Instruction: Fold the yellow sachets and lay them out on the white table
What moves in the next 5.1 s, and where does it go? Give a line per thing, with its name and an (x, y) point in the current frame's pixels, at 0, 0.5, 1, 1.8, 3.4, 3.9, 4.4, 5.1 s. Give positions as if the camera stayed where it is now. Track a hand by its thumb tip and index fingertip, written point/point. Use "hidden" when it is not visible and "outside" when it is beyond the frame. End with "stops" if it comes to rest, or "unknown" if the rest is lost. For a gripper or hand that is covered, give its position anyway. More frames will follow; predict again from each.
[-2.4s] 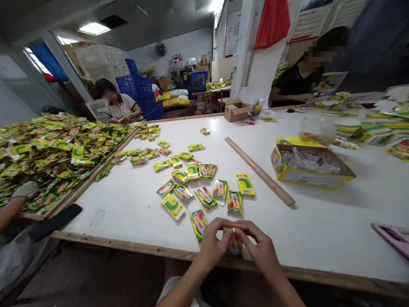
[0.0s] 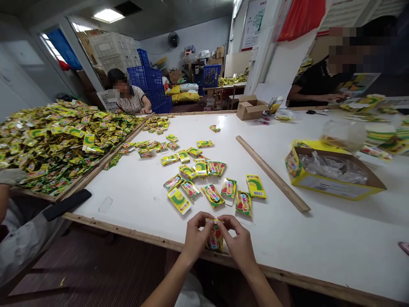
yellow sachet: (180, 201) (179, 198) (192, 208) (218, 238) hidden hidden hidden hidden
yellow sachet: (190, 189) (190, 189) (190, 189) (190, 189) (199, 192) (213, 227) (210, 235) (210, 236)
left hand: (214, 221)/(215, 221) (188, 212)/(191, 201) (193, 207)/(198, 206) (216, 221)/(217, 215) (200, 195)/(203, 196) (206, 208)/(203, 211) (209, 221)/(209, 218) (209, 218)/(210, 218)

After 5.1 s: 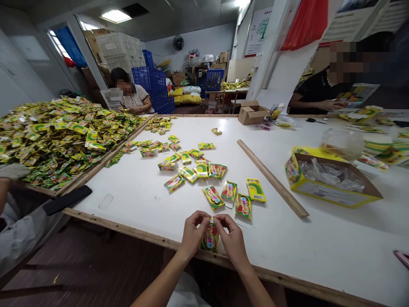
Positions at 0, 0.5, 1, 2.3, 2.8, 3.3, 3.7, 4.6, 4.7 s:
yellow sachet: (213, 198) (213, 198) (217, 202) (217, 237) hidden hidden hidden hidden hidden
yellow sachet: (174, 183) (174, 183) (174, 183) (174, 183) (174, 183) (210, 211) (218, 228) (219, 240) (219, 240)
left hand: (210, 218)/(211, 218) (207, 206)/(205, 198) (214, 200)/(213, 198) (216, 222)/(218, 222) (203, 207)/(200, 196) (198, 215)/(207, 199) (212, 223)/(211, 209) (215, 225)/(217, 225) (215, 223)/(217, 222)

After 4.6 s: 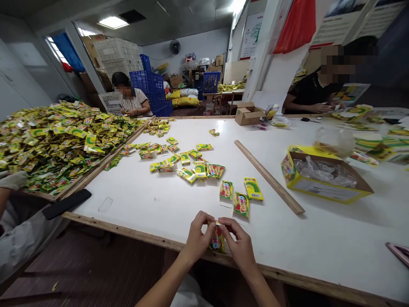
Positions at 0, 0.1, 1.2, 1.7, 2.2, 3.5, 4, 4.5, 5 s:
yellow sachet: (226, 191) (226, 191) (226, 191) (221, 217) (216, 235) (215, 236) hidden hidden hidden
left hand: (214, 223)/(216, 224) (214, 222)/(215, 221) (222, 213)/(225, 201) (210, 209)/(222, 209) (217, 223)/(214, 217) (213, 218)/(214, 219) (200, 198)/(201, 193) (169, 163)/(165, 160) (182, 161)/(178, 154)

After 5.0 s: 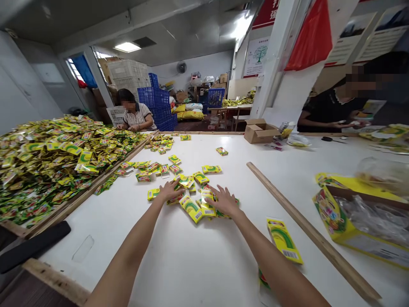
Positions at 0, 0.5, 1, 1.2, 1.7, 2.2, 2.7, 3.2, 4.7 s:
yellow sachet: (208, 203) (221, 249) (234, 288) (232, 285) outside outside outside outside hidden
yellow sachet: (191, 208) (203, 252) outside outside outside outside outside outside outside
yellow sachet: hidden hidden (184, 262) (184, 283) outside stops
yellow sachet: (186, 182) (198, 211) (201, 237) stops
yellow sachet: (155, 194) (157, 222) (159, 250) stops
yellow sachet: (229, 205) (250, 243) (266, 294) (269, 305) outside stops
yellow sachet: (201, 178) (222, 217) (229, 238) stops
yellow sachet: hidden (210, 231) (215, 266) (216, 266) (227, 274) stops
yellow sachet: (174, 196) (185, 220) (184, 245) (183, 250) stops
left hand: (185, 189)/(180, 179) (194, 227)/(190, 206) (204, 288)/(201, 259) (206, 305)/(207, 279) outside/(206, 286) outside/(229, 305) outside/(229, 301) outside outside
right hand: (206, 199)/(210, 188) (216, 241)/(218, 223) (232, 301)/(238, 275) (223, 306)/(234, 278) outside outside outside/(252, 299) outside outside

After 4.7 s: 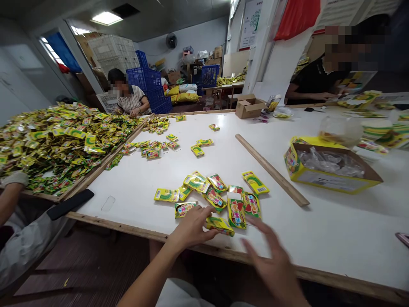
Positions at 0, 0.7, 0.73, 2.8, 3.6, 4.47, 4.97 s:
yellow sachet: (186, 209) (186, 209) (186, 209) (211, 217) (210, 229) (211, 231) hidden
left hand: (217, 232)/(218, 212) (214, 220)/(215, 217) (214, 219)/(215, 217) (216, 227)/(206, 206) (207, 219)/(208, 213) (212, 216)/(215, 216) (197, 199)/(202, 186)
right hand: (250, 239)/(254, 221) (222, 222)/(221, 216) (222, 221)/(221, 216) (247, 235)/(250, 227) (219, 214)/(219, 210) (215, 218)/(214, 216) unknown

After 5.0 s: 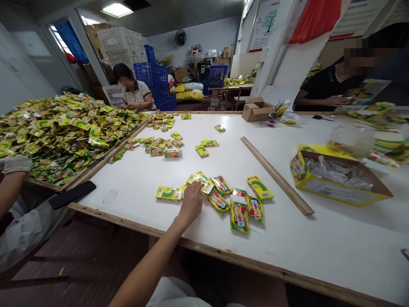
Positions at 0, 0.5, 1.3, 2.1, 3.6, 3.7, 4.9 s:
yellow sachet: (201, 182) (215, 207) (217, 232) (218, 232) hidden hidden hidden
yellow sachet: (169, 194) (169, 194) (169, 194) (169, 194) (183, 209) (204, 219) (216, 229)
left hand: (200, 199)/(207, 186) (210, 202)/(206, 190) (216, 217)/(217, 214) (219, 217)/(219, 216) (184, 200)/(186, 200) (201, 211)/(203, 209) (214, 215)/(214, 215)

